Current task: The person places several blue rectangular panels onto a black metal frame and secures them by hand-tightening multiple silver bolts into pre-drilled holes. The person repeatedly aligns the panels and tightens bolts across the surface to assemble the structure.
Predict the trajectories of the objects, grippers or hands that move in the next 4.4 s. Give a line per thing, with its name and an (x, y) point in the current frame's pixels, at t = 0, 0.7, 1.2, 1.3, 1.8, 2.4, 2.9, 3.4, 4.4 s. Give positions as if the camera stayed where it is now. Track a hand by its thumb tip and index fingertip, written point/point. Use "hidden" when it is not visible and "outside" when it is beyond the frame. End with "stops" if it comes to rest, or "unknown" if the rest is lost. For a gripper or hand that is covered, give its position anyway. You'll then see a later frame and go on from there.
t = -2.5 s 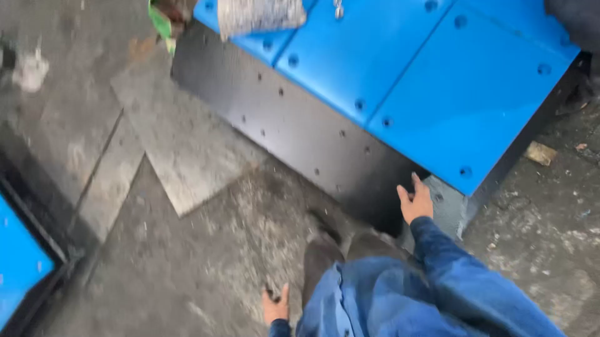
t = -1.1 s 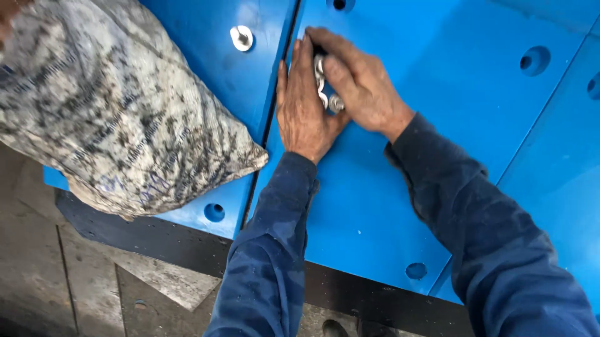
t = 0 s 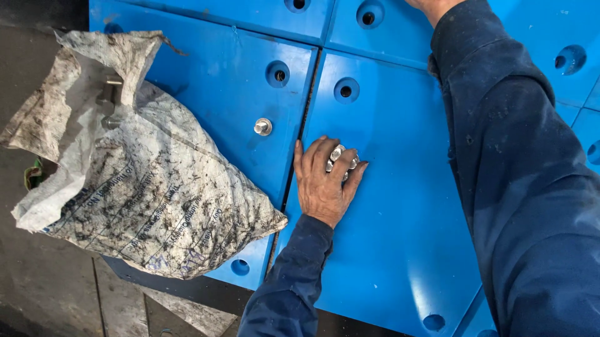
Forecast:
small bunch of silver bolts: (341, 161) (356, 158) (357, 193) (351, 213) outside outside outside outside hidden
large bunch of silver bolts: hidden hidden (491, 109) (488, 251) outside outside outside outside hidden
left hand: (366, 166)/(356, 154) (360, 157)/(348, 151) (347, 159)/(336, 157) (340, 164)/(328, 165) outside outside outside outside unknown

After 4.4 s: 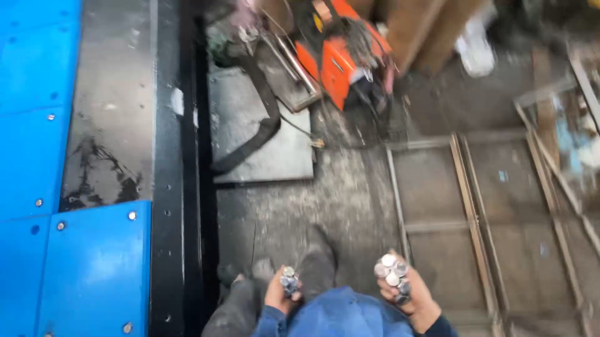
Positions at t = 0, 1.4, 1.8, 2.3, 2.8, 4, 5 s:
small bunch of silver bolts: (290, 282) outside outside outside outside outside outside
large bunch of silver bolts: (393, 276) outside outside outside outside outside outside
left hand: (277, 248)/(284, 254) outside outside outside outside outside outside
right hand: (393, 245)/(385, 258) outside outside outside outside outside outside

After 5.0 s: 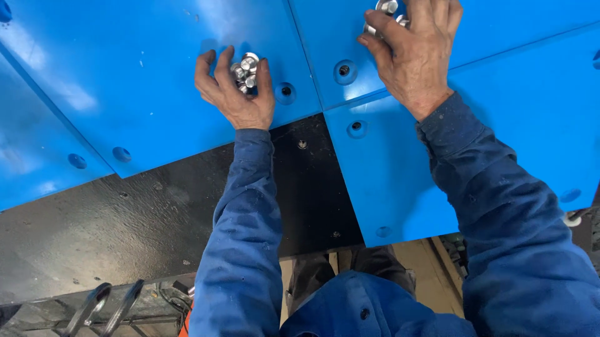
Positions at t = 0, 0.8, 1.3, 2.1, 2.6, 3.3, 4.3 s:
large bunch of silver bolts: (386, 15) (429, 60) stops
blue rectangular panel: (469, 145) (469, 145) (465, 132) (462, 142) (457, 135) (447, 148) (453, 170)
left hand: (264, 63)/(233, 50) (371, 227)/(342, 209) (383, 239)/(355, 219) (381, 241)/(355, 222) (381, 236)/(355, 218) (386, 235)/(357, 220) (373, 237)/(352, 219)
right hand: (368, 42)/(375, 23) (582, 214)/(597, 206) (573, 201)/(590, 196) (573, 201)/(592, 199) (574, 195)/(590, 195) (573, 203)/(592, 202) (565, 214)/(587, 206)

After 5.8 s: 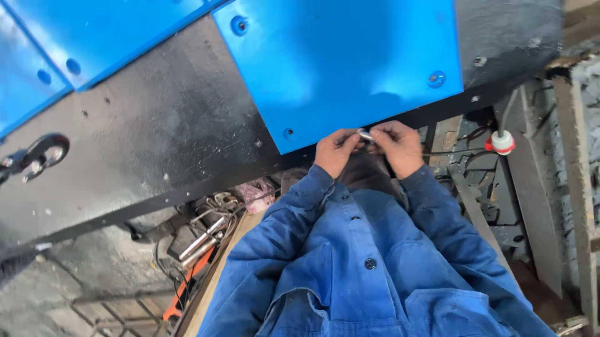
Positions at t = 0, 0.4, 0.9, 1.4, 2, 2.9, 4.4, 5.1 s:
blue rectangular panel: (342, 54) (342, 54) (342, 54) (332, 46) (329, 47) (328, 49) (331, 46) (333, 48)
single silver bolt: (366, 136) (368, 133) (383, 129) (443, 83) (442, 77) stops
left hand: (356, 138)/(359, 133) (361, 136)/(361, 124) (375, 141)/(379, 127) (287, 135)/(266, 132) stops
right hand: (376, 133)/(374, 133) (377, 132)/(376, 131) (387, 131)/(389, 125) (435, 90)/(445, 81) (436, 83)/(445, 74) (435, 85)/(444, 75) (430, 82)/(443, 82) (434, 85)/(446, 82)

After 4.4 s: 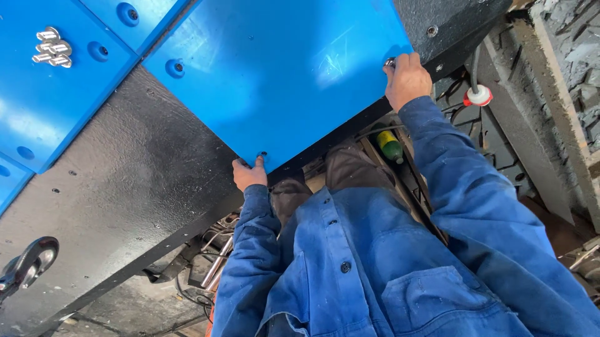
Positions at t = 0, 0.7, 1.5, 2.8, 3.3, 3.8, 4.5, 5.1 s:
blue rectangular panel: (277, 56) (280, 57) (277, 59) (274, 64) stops
right hand: (384, 70)/(397, 67) (388, 74)/(400, 68) (389, 74)/(399, 62) (394, 74)/(398, 60) (399, 60)/(410, 63) (388, 70)/(399, 58) (389, 70)/(404, 64) (389, 72)/(396, 59)

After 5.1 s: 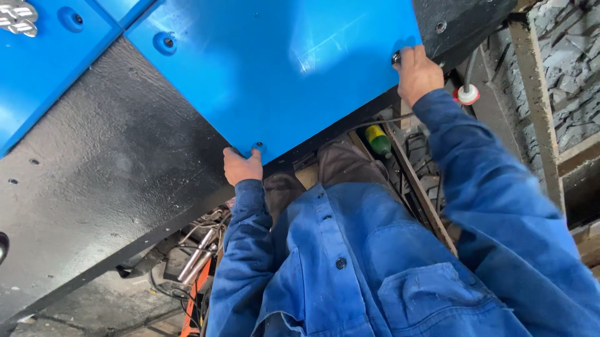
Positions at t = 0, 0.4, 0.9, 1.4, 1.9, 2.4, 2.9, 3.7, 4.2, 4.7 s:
blue rectangular panel: (275, 47) (273, 48) (272, 49) (273, 43) (272, 46) (269, 45) (272, 47) (271, 50) (269, 50) (267, 22)
single silver bolt: (397, 58) (397, 57) (394, 56) (393, 54) (395, 55) (396, 54) (399, 55) (399, 56) (399, 56) (381, 47)
left hand: (257, 146)/(236, 150) (256, 146)/(235, 150) (256, 146)/(236, 151) (255, 146)/(236, 149) (254, 147)/(236, 152) (254, 149)/(234, 151) (255, 149)/(233, 151) (256, 147)/(232, 150) (256, 148)/(233, 152) (195, 84)/(176, 82)
right hand: (397, 63)/(405, 49) (394, 66)/(402, 50) (395, 66)/(400, 51) (393, 63)/(403, 52) (391, 59)/(404, 53) (395, 60)/(408, 54) (395, 62)/(410, 54) (393, 56)/(409, 55) (396, 56)/(409, 59) outside

